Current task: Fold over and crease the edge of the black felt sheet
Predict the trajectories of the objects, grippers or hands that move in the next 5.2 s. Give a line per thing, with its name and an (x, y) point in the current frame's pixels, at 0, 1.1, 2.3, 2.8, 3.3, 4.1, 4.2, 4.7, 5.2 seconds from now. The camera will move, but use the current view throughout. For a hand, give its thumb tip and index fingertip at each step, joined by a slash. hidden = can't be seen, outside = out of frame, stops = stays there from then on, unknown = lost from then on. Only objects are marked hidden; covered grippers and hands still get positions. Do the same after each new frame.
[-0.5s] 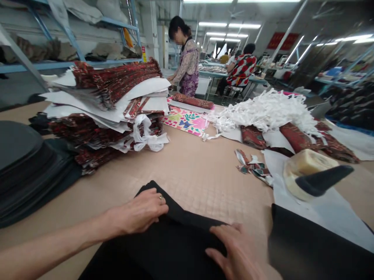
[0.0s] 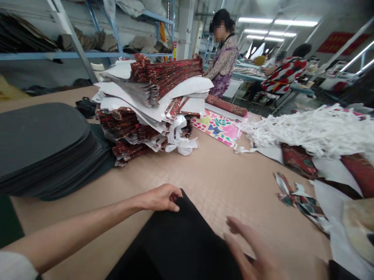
black felt sheet: (175, 247) (168, 227) (175, 240) (180, 249) (186, 259) (194, 270) (194, 270) (192, 269) (198, 271)
left hand: (179, 212)/(183, 207) (176, 199)/(179, 203) (182, 208)/(184, 210) (177, 217)/(190, 211) (182, 227)/(196, 218) (193, 239)/(210, 235) (193, 240)/(212, 237) (197, 245)/(211, 236) (215, 251)/(219, 244)
right hand: (218, 233)/(219, 216) (184, 207)/(180, 198) (205, 233)/(194, 219) (215, 246)/(205, 233) (223, 259)/(213, 244) (235, 259)/(226, 247) (234, 259)/(223, 247) (233, 266)/(216, 245) (251, 271)/(247, 252)

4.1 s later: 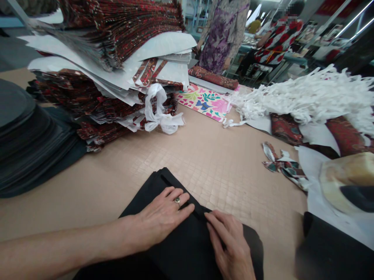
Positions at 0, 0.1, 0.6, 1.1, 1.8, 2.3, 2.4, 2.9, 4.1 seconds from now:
black felt sheet: (174, 243) (174, 243) (173, 242) (179, 243) (177, 242) (175, 236) (175, 236) (178, 240) (185, 239)
left hand: (175, 215)/(193, 208) (175, 215)/(195, 210) (179, 220)/(194, 209) (197, 222)/(202, 215) (194, 220)/(205, 228) (191, 213)/(203, 215) (191, 212)/(204, 216) (196, 218)/(207, 222) (212, 232)/(228, 228)
right hand: (216, 227)/(207, 217) (215, 227)/(205, 217) (214, 233)/(199, 216) (231, 235)/(228, 218) (211, 226)/(209, 217) (226, 227)/(215, 222) (228, 230)/(215, 223) (232, 233)/(217, 224) (250, 244)/(232, 229)

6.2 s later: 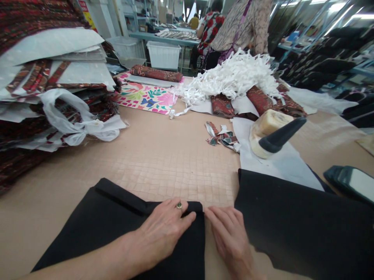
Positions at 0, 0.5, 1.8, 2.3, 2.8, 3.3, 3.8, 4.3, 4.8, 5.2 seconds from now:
black felt sheet: (134, 243) (141, 235) (140, 232) (139, 233) (137, 232) (138, 229) (133, 235) (130, 235) stops
left hand: (179, 224)/(197, 215) (187, 217)/(191, 217) (202, 219)/(199, 226) (192, 215)/(192, 221) (170, 210)/(173, 205) (171, 234)/(194, 213) (124, 236)/(156, 214) (128, 240)/(154, 225) (136, 243)/(161, 227) (179, 220)/(183, 215)
right hand: (217, 223)/(205, 213) (211, 224)/(211, 211) (211, 221)/(202, 217) (207, 212)/(202, 218) (203, 208)/(200, 217) (201, 207)/(200, 216) (206, 208)/(203, 214) (212, 239)/(213, 218) (199, 235)/(196, 219) (205, 220)/(214, 204)

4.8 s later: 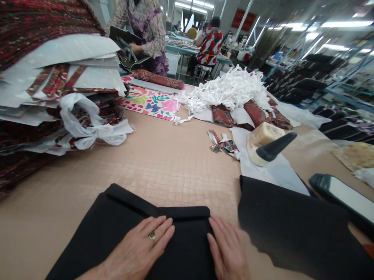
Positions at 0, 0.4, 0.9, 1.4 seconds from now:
black felt sheet: (145, 243) (147, 242) (153, 240) (156, 237)
left hand: (153, 249)/(178, 232) (193, 224)/(196, 220) (195, 227)/(199, 227) (210, 223)/(212, 228)
right hand: (212, 239)/(209, 223) (217, 224)/(222, 208) (213, 229)/(215, 217) (216, 227)/(213, 224)

